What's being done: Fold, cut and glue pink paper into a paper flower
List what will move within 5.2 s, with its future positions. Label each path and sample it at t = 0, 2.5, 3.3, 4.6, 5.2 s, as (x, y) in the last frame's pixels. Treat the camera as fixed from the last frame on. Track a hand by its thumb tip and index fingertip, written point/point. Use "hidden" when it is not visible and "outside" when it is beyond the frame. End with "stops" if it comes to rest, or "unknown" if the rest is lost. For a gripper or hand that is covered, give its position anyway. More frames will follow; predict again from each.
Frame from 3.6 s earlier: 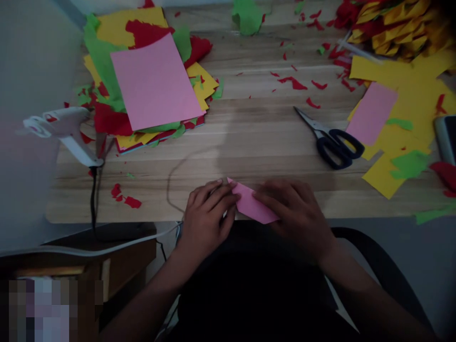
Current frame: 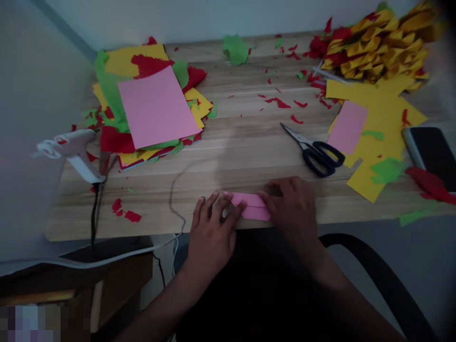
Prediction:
folded pink paper: (251, 206) (233, 202) (246, 193) (247, 195) (254, 193)
left hand: (228, 223)/(244, 203) (230, 218)/(238, 199) (230, 209)/(239, 192) (231, 213)/(237, 195) (232, 214)/(237, 197)

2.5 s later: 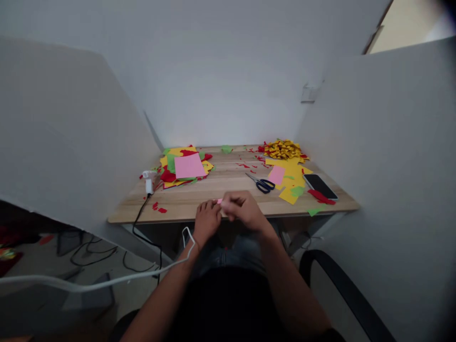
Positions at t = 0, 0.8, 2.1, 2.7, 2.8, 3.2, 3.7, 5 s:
folded pink paper: (220, 202) (228, 200) (228, 200) (232, 199) (231, 200) (229, 200) (228, 203) (223, 216)
left hand: (218, 211)/(223, 203) (218, 208)/(224, 200) (219, 209)/(223, 200) (219, 209)/(223, 201) (219, 209)/(223, 201) (219, 210)/(223, 203) (224, 220)/(224, 207) (217, 214)/(219, 216)
right hand: (220, 203)/(226, 215) (228, 189)/(230, 188) (230, 206)/(227, 200) (242, 205)/(242, 196) (237, 206)/(237, 195) (234, 207)/(233, 199) (229, 211)/(225, 202) (229, 219)/(222, 214)

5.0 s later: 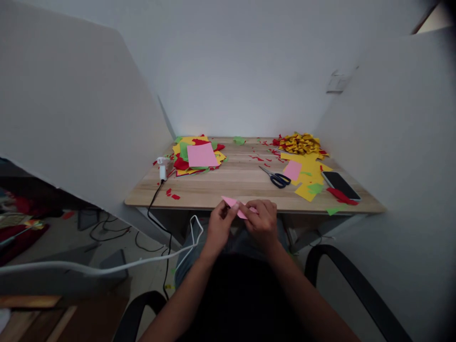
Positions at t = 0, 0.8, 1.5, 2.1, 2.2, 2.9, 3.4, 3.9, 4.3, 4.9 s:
folded pink paper: (239, 208) (244, 230) (251, 235) (249, 242) (249, 242) (237, 227) (243, 227) (230, 223) (230, 220) (229, 223)
left hand: (233, 205)/(235, 208) (237, 217)/(239, 228) (235, 217)/(244, 219) (237, 222)/(240, 231) (238, 223)/(240, 231) (225, 208)/(227, 220) (231, 216)/(225, 200) (228, 208)/(230, 207) (225, 212)/(222, 208) (230, 223)/(223, 203)
right hand: (245, 212)/(237, 206) (245, 227)/(247, 238) (252, 223)/(259, 238) (250, 230)/(257, 244) (250, 231)/(257, 245) (244, 224)/(247, 235) (248, 222)/(252, 232) (240, 229)/(234, 215) (240, 224)/(233, 212) (239, 227)/(237, 219)

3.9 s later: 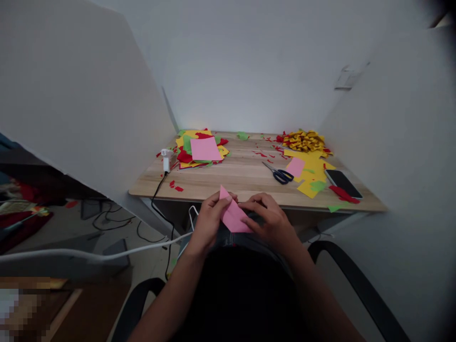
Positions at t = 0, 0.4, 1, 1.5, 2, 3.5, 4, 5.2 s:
folded pink paper: (234, 214) (234, 210) (233, 214) (245, 206) (244, 180) (248, 187) (242, 186) (248, 187)
left hand: (233, 198)/(234, 198) (230, 202)/(226, 198) (235, 213)/(228, 194) (243, 203)/(236, 195) (240, 180)/(231, 173) (238, 188)/(242, 185) (238, 184)/(238, 182) (237, 183)/(238, 183)
right hand: (244, 220)/(238, 206) (243, 215)/(237, 203) (243, 217)/(240, 209) (255, 204)/(258, 204) (247, 179)/(247, 185) (261, 182)/(253, 181) (244, 182)/(246, 183) (258, 183)/(257, 184)

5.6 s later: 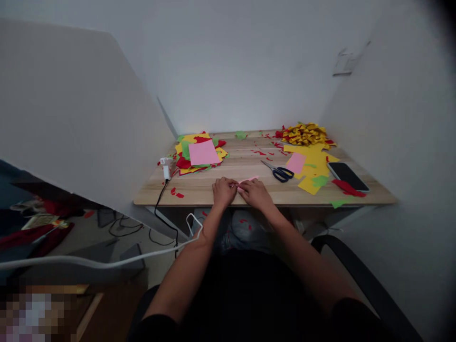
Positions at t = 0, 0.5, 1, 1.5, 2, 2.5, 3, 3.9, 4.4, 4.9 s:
right hand: (241, 191)/(239, 187) (253, 185)/(252, 185) (240, 191)/(239, 187) (246, 184)/(249, 184) (245, 182)/(248, 178) (240, 189)/(241, 186) (239, 190)/(240, 186) (248, 187)/(249, 182) (242, 190)/(242, 185) (244, 189)/(244, 184)

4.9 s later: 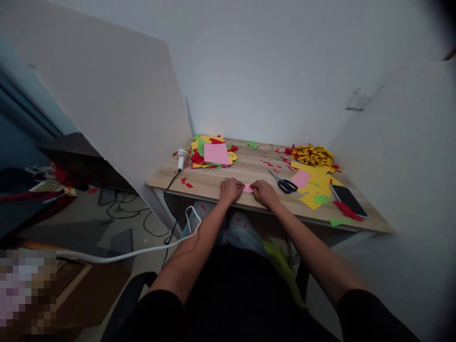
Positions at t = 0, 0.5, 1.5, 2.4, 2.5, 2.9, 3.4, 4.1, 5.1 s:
left hand: (244, 186)/(240, 184) (243, 187)/(240, 184) (246, 191)/(244, 188) (244, 180)/(243, 177) (245, 178)/(244, 175) (248, 176)/(249, 175) stops
right hand: (249, 191)/(250, 186) (257, 190)/(259, 186) (251, 191)/(254, 188) (250, 193)/(251, 192) (253, 193)/(248, 193) (252, 191)/(248, 191) (252, 179)/(252, 179) (251, 181)/(251, 183) (248, 183)/(249, 185)

